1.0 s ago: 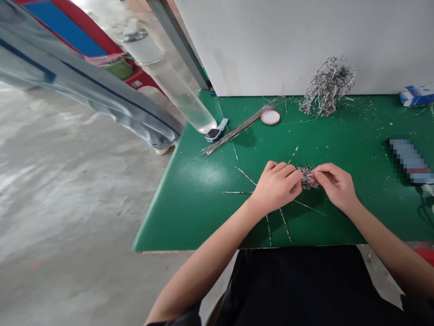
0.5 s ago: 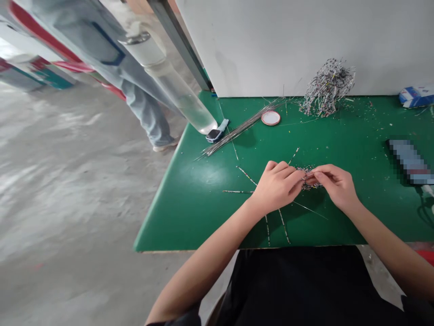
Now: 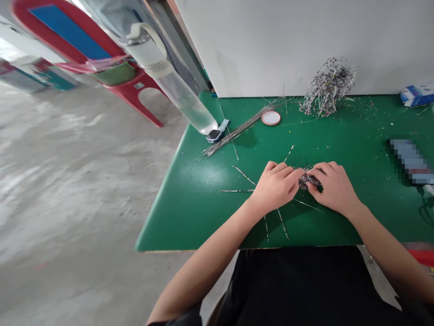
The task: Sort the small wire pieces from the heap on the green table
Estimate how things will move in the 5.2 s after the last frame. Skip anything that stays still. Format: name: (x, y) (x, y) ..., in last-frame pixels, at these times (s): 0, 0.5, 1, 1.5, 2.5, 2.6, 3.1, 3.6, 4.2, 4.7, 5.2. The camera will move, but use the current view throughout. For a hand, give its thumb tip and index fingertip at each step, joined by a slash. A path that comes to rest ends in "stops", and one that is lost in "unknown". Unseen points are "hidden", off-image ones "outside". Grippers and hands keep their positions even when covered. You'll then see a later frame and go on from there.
right hand: (308, 182)/(307, 176) (311, 178)/(311, 181) (316, 168)/(313, 172) (319, 170)/(314, 171) (316, 171)/(307, 175) (318, 169)/(307, 176) (309, 180)/(308, 182) (313, 175)/(311, 179) (315, 171)/(315, 170) stops

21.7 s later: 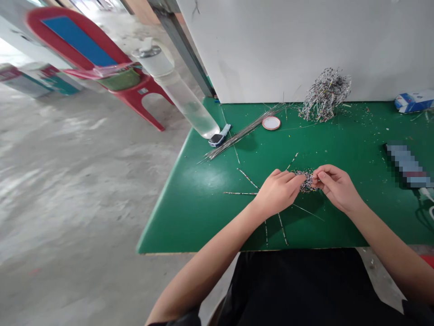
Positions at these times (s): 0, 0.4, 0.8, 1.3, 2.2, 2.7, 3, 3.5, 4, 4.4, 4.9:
right hand: (318, 173)/(316, 176) (317, 174)/(314, 177) (316, 174)/(314, 176) (316, 173)/(314, 176) (318, 174)/(317, 171) (318, 175)/(317, 173) (317, 175)/(316, 174) (310, 177)/(309, 168) (308, 180)/(306, 185) (315, 173)/(313, 179) (316, 174)/(312, 179)

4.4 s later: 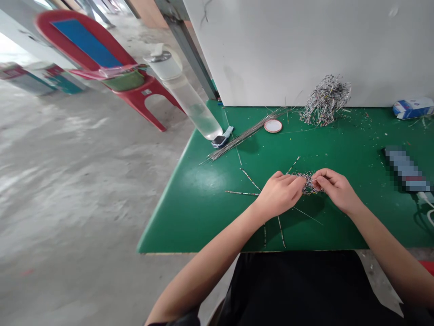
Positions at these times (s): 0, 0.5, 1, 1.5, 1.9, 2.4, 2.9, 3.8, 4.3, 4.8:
left hand: (300, 184)/(300, 188) (300, 184)/(300, 189) (300, 185)/(299, 188) (298, 185)/(300, 188) (299, 185)/(301, 187) (298, 186)/(311, 180) (297, 185)/(312, 180) (297, 186)/(312, 179) (296, 186)/(313, 177) (300, 187)/(313, 181)

